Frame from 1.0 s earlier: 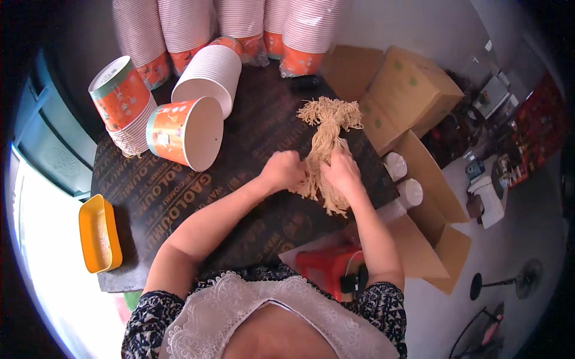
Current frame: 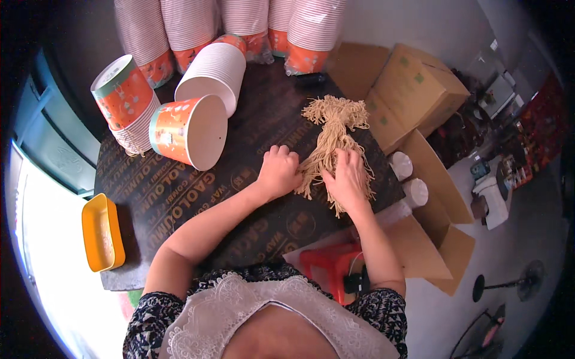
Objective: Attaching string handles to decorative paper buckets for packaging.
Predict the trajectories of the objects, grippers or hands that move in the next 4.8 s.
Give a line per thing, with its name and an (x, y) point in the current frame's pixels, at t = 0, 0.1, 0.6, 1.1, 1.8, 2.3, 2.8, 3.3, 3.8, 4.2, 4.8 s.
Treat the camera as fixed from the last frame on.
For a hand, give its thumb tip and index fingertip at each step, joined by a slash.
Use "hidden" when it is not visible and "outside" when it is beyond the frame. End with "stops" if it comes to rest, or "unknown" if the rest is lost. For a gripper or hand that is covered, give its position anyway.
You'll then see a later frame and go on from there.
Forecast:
bundle of beige strings: (334, 145) (334, 145) (336, 141) (338, 146) (343, 148) (347, 150) (340, 149) (340, 146) (340, 145) (342, 148) (344, 149)
left hand: (296, 170)/(293, 163) (295, 172)/(291, 164) (330, 215)/(339, 202) (284, 133)/(285, 137) (306, 164)/(309, 176) (325, 177)/(314, 169) (295, 167)/(291, 181) (286, 166)/(293, 158) (285, 177)/(294, 172) (276, 167)/(273, 165) (286, 177)/(287, 181)
right hand: (324, 170)/(338, 151) (331, 167)/(346, 152) (321, 140)/(349, 129) (345, 127)/(340, 126) (362, 135)/(360, 132) (354, 155)/(363, 159) (371, 157)/(376, 147) (317, 178)/(313, 174) (318, 177)/(321, 161) (322, 180)/(317, 166) (306, 175)/(299, 156)

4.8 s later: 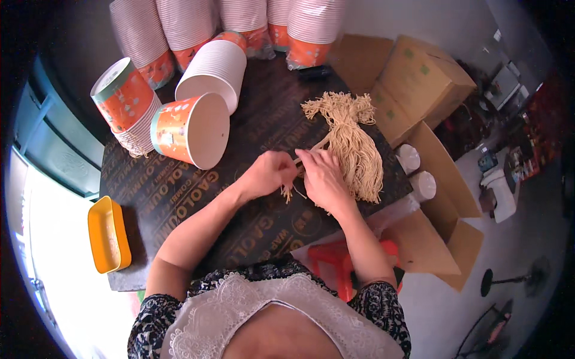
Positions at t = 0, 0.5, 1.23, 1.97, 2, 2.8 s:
left hand: (292, 173)/(292, 177) (304, 147)/(301, 147) (307, 156)/(305, 155) (296, 229)/(296, 222) (295, 229)/(295, 222) (289, 187)/(300, 170)
right hand: (312, 172)/(304, 152) (329, 169)/(323, 161) (329, 143)/(330, 127) (328, 141)/(332, 126) (328, 141)/(332, 126) (345, 152)/(339, 144)

